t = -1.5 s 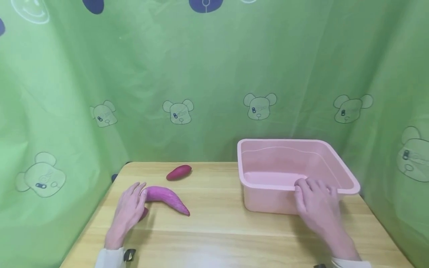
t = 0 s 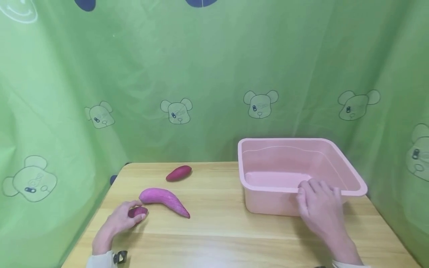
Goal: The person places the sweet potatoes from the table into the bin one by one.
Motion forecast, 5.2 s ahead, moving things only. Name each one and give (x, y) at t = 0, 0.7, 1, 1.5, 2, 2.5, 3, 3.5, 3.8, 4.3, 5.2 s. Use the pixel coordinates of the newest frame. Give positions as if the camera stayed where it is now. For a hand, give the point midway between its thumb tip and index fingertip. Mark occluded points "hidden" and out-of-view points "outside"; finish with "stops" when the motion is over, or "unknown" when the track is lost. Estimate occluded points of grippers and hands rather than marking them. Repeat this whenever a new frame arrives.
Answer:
short dark red sweet potato: (135, 214) (135, 215) (135, 213) (133, 207) (132, 200) (130, 192) (130, 189) (126, 185) (125, 183) (127, 179) (125, 174)
left hand: (156, 209) (152, 214) (152, 214) (152, 206) (152, 196) (147, 187) (145, 181) (140, 175) (140, 174) (140, 173) (137, 170)

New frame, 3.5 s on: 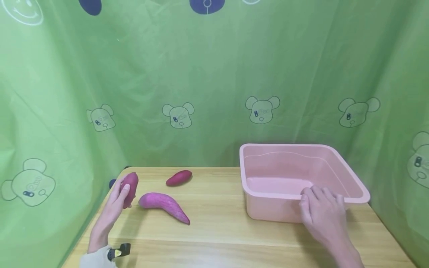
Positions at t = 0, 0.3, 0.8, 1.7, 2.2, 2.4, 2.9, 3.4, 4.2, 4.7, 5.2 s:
short dark red sweet potato: (129, 189) (128, 187) (130, 183) (127, 178) (131, 176) (133, 174) (141, 173) (148, 170) (160, 167) (164, 166) (170, 165)
left hand: (141, 179) (141, 178) (141, 176) (138, 174) (143, 171) (145, 170) (152, 168) (159, 165) (171, 163) (176, 163) (181, 163)

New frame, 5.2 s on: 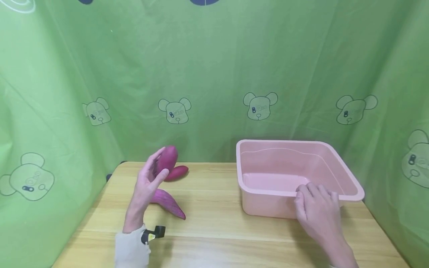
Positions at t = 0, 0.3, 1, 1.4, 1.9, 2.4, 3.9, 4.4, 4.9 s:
short dark red sweet potato: (166, 162) (170, 162) (180, 163) (184, 163) (190, 162) (197, 163) (217, 160) (226, 160) (233, 159)
left hand: (177, 159) (182, 159) (192, 160) (196, 160) (203, 159) (210, 160) (231, 158) (239, 158) (246, 157)

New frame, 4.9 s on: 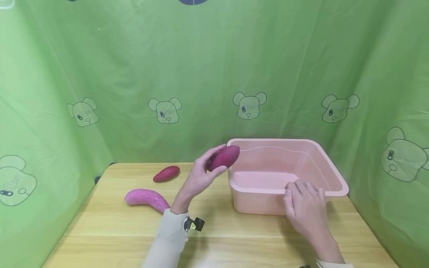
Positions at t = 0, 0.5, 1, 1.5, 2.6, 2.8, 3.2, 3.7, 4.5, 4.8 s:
short dark red sweet potato: (224, 159) (231, 158) (235, 158) (242, 160) (256, 166) (257, 167) (260, 169) (260, 175) hidden hidden
left hand: (236, 156) (243, 156) (248, 156) (255, 158) (268, 165) (269, 166) (271, 167) (270, 174) stops

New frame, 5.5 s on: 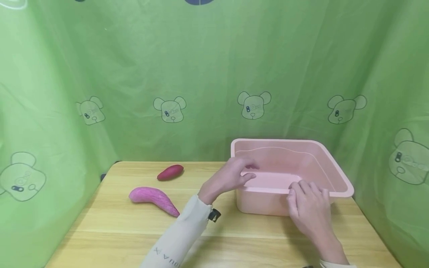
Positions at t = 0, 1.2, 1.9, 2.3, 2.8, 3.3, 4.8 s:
left hand: (267, 172) (247, 173) (231, 175) (218, 175) (204, 174) (194, 174) (170, 181)

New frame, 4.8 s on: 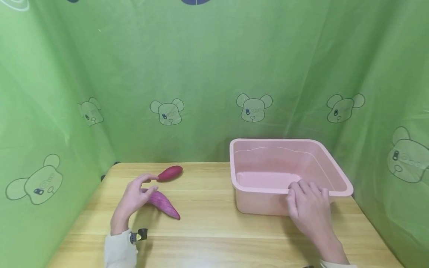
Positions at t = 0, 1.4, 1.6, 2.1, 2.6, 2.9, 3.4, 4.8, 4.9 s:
long curved purple sweet potato: (156, 198) (156, 198) (156, 198) (156, 198) (156, 198) (156, 198) (155, 199) (158, 188) (158, 189)
left hand: (169, 183) (168, 192) (168, 194) (169, 198) (166, 197) (166, 197) (166, 198) (168, 188) (168, 188)

